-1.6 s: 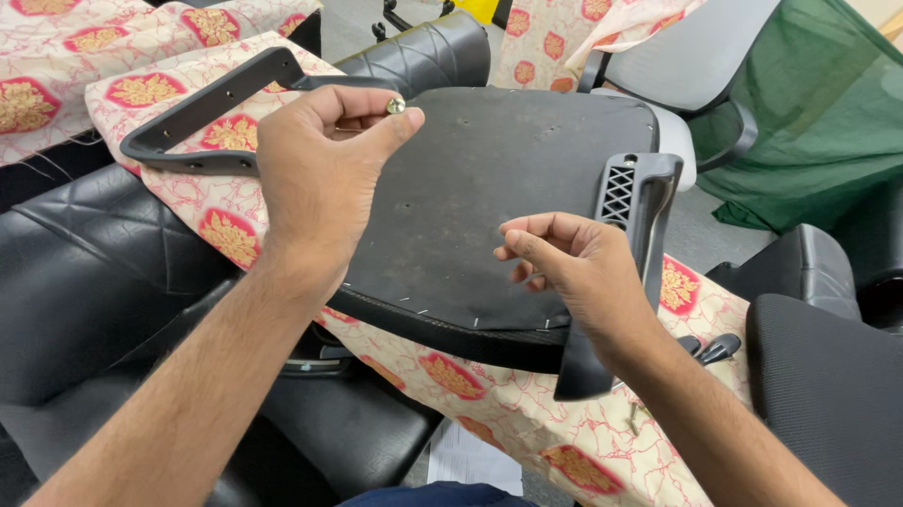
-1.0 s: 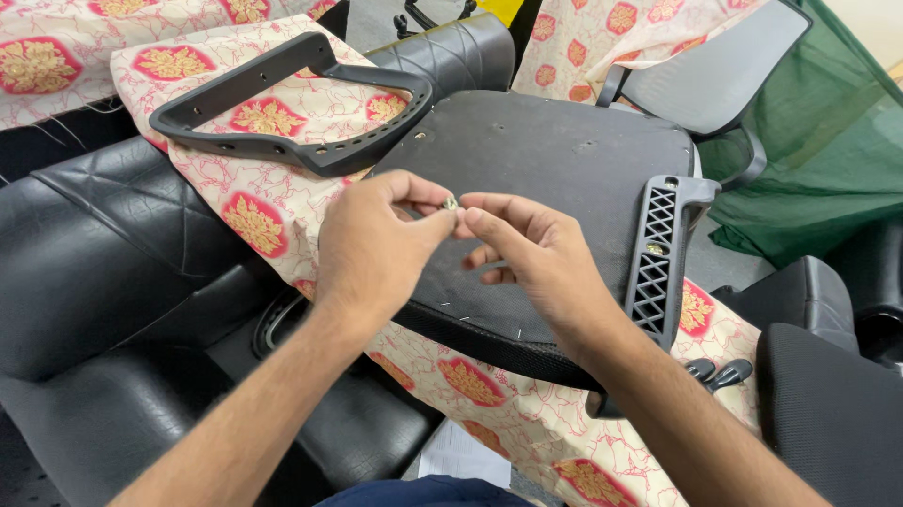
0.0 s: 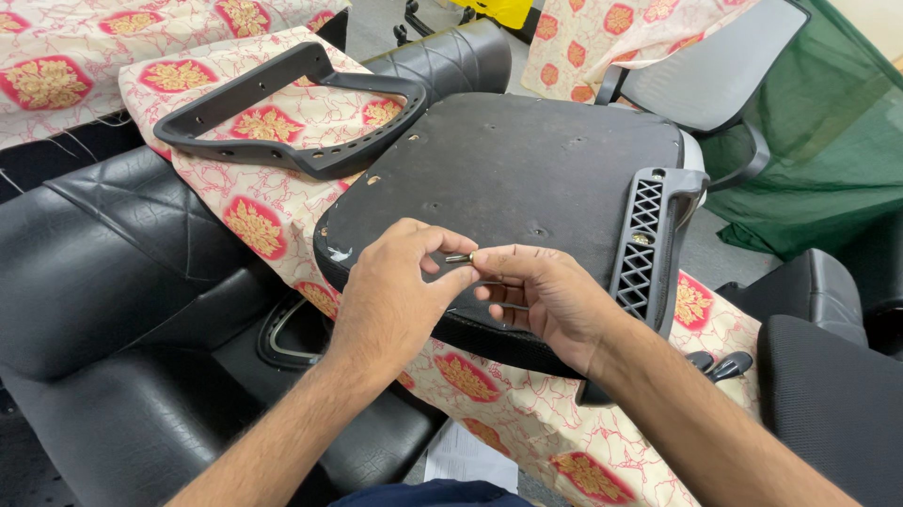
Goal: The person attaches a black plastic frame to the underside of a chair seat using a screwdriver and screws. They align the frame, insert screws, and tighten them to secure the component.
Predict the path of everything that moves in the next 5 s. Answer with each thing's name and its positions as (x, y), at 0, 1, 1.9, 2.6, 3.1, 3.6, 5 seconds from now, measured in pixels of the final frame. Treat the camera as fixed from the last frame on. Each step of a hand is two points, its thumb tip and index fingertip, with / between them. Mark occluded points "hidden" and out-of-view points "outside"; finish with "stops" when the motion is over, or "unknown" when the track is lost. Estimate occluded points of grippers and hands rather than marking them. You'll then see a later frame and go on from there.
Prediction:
brass-coloured screw with washer: (460, 258) (477, 278) (471, 283) (429, 212) (418, 224) (454, 276) (487, 272)
left hand: (469, 271)/(465, 250) (472, 284)/(475, 273) (466, 295)/(454, 288) (422, 204)/(432, 199) (418, 233)/(423, 227) (444, 274)/(446, 278) (420, 284)/(424, 291)
right hand: (484, 256)/(474, 265) (488, 273)/(477, 283) (484, 278)/(474, 285) (490, 238)/(472, 227) (468, 270)/(457, 250) (449, 285)/(437, 271) (485, 279)/(471, 273)

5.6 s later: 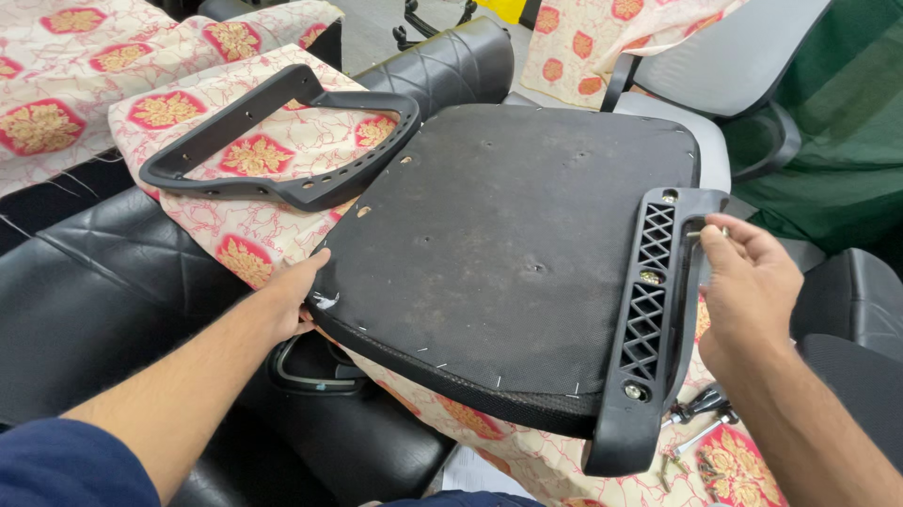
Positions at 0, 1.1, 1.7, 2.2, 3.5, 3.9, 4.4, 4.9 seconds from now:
black chair seat with one armrest attached: (515, 246) (526, 254) (533, 257) (509, 250) (509, 250) (509, 250) (509, 250) (532, 246)
black plastic armrest frame: (279, 141) (279, 141) (279, 141) (284, 132) (328, 121) (326, 119) (339, 128) (338, 130)
brass-coloured screw with washer: (708, 232) (695, 254) (708, 269) (684, 201) (297, 209) (308, 216) hidden hidden
left hand: (330, 255)/(327, 272) (334, 272)/(335, 298) (340, 291)/(344, 323) (255, 173)/(242, 200) (307, 254)/(284, 200) (324, 138)/(323, 170) (324, 105)/(337, 136) (319, 103)/(327, 136)
right hand: (703, 225)/(701, 213) (712, 250)/(696, 259) (725, 268)/(705, 277) (678, 202)/(677, 202) (280, 127)/(281, 163) (270, 140)/(283, 182) (334, 388)/(324, 410) (382, 337)/(385, 366)

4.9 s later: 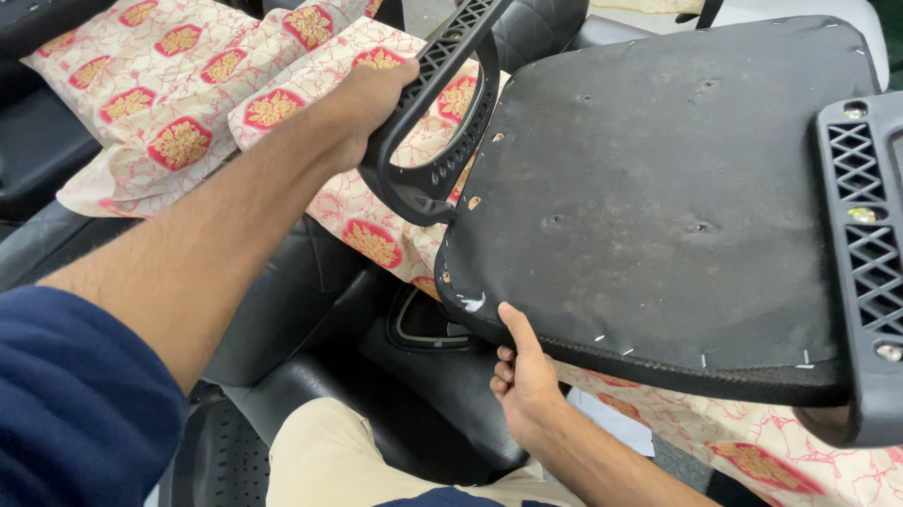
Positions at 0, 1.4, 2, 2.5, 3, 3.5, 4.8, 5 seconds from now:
black chair seat with one armrest attached: (656, 190) (708, 177) (694, 170) stops
black plastic armrest frame: (435, 92) (472, 140) (455, 163) (453, 155) (457, 119) (456, 126) stops
brass-coloured screw with washer: hidden hidden (589, 403) (462, 203) (423, 194) (419, 209) stops
left hand: (414, 64)/(423, 100) (513, 119)/(515, 137) (481, 133)/(502, 150) (474, 126)/(483, 153) (472, 135)/(482, 155) (473, 138)/(485, 160) (468, 141)/(472, 169) (474, 136)/(470, 171)
right hand: (506, 304)/(510, 333) (564, 277)/(552, 311) (579, 377)/(543, 382) (479, 178)/(473, 145) (427, 197)/(419, 169) (421, 217)/(420, 197) (413, 223)/(431, 207) (418, 227)/(429, 202)

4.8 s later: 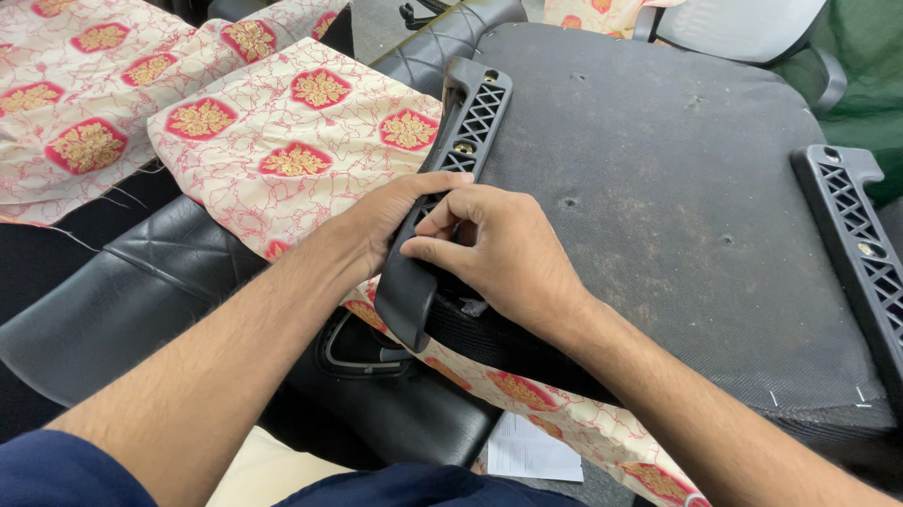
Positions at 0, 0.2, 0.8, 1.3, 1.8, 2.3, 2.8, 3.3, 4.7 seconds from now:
right hand: (413, 251)/(429, 236) (419, 255)/(428, 232) (418, 253)/(434, 237) (418, 253)/(424, 237) (408, 246)/(444, 237) (418, 250)/(439, 238) (426, 253)/(433, 234) (423, 254)/(453, 245) (421, 256)/(427, 237)

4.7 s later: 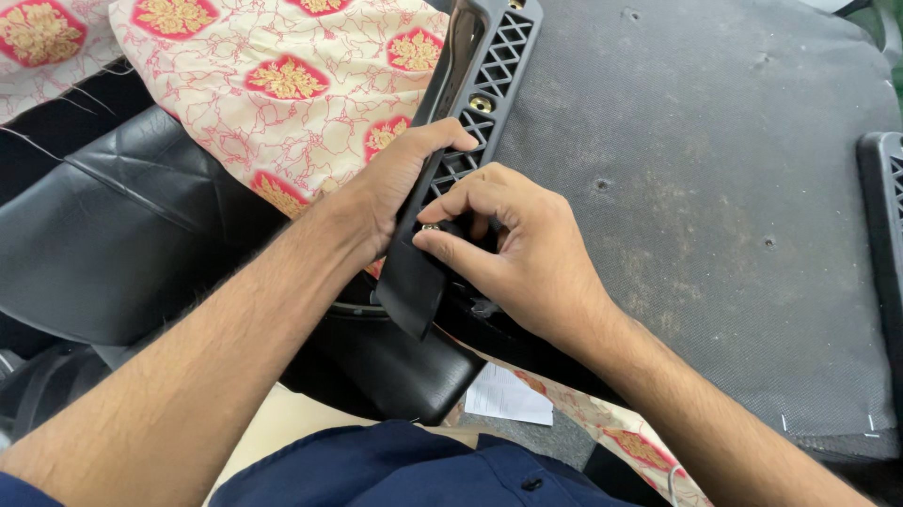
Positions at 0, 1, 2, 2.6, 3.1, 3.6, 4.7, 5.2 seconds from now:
black plastic armrest frame: (463, 144) (462, 140) (465, 137) (468, 136) (473, 138) stops
left hand: (464, 140)/(463, 163) (466, 135)/(465, 160) (467, 135)/(466, 167) (467, 136)/(465, 168) (477, 133)/(473, 168) stops
right hand: (426, 244)/(434, 221) (412, 241)/(451, 225) (426, 246)/(432, 219) (422, 242)/(442, 223) (426, 243)/(444, 224) (433, 238)/(448, 214) (438, 251)/(444, 221) (426, 241)/(455, 227)

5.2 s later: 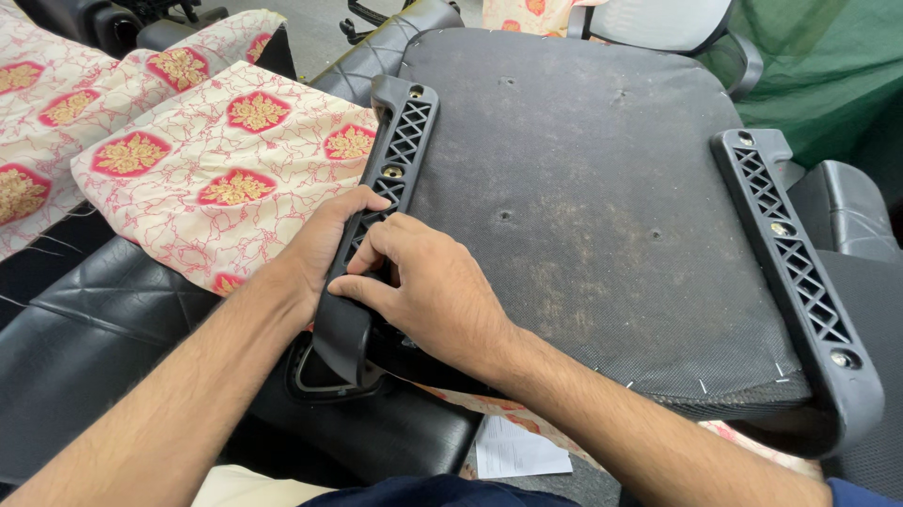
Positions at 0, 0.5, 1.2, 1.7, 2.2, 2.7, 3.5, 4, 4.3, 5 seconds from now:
left hand: (386, 197)/(386, 225) (384, 201)/(391, 232) (385, 208)/(387, 234) (399, 193)/(397, 216) (399, 197)/(397, 219) (402, 197)/(392, 222) (398, 197)/(397, 222) (399, 201)/(395, 227) (399, 200)/(397, 227) (402, 210)/(415, 217)
right hand: (341, 292)/(366, 276) (352, 292)/(352, 271) (355, 305)/(357, 282) (350, 290)/(369, 274) (353, 289)/(366, 273) (353, 292)/(364, 268) (347, 288)/(374, 274) (354, 295)/(365, 269) (350, 292)/(369, 271) (583, 203)/(576, 199)

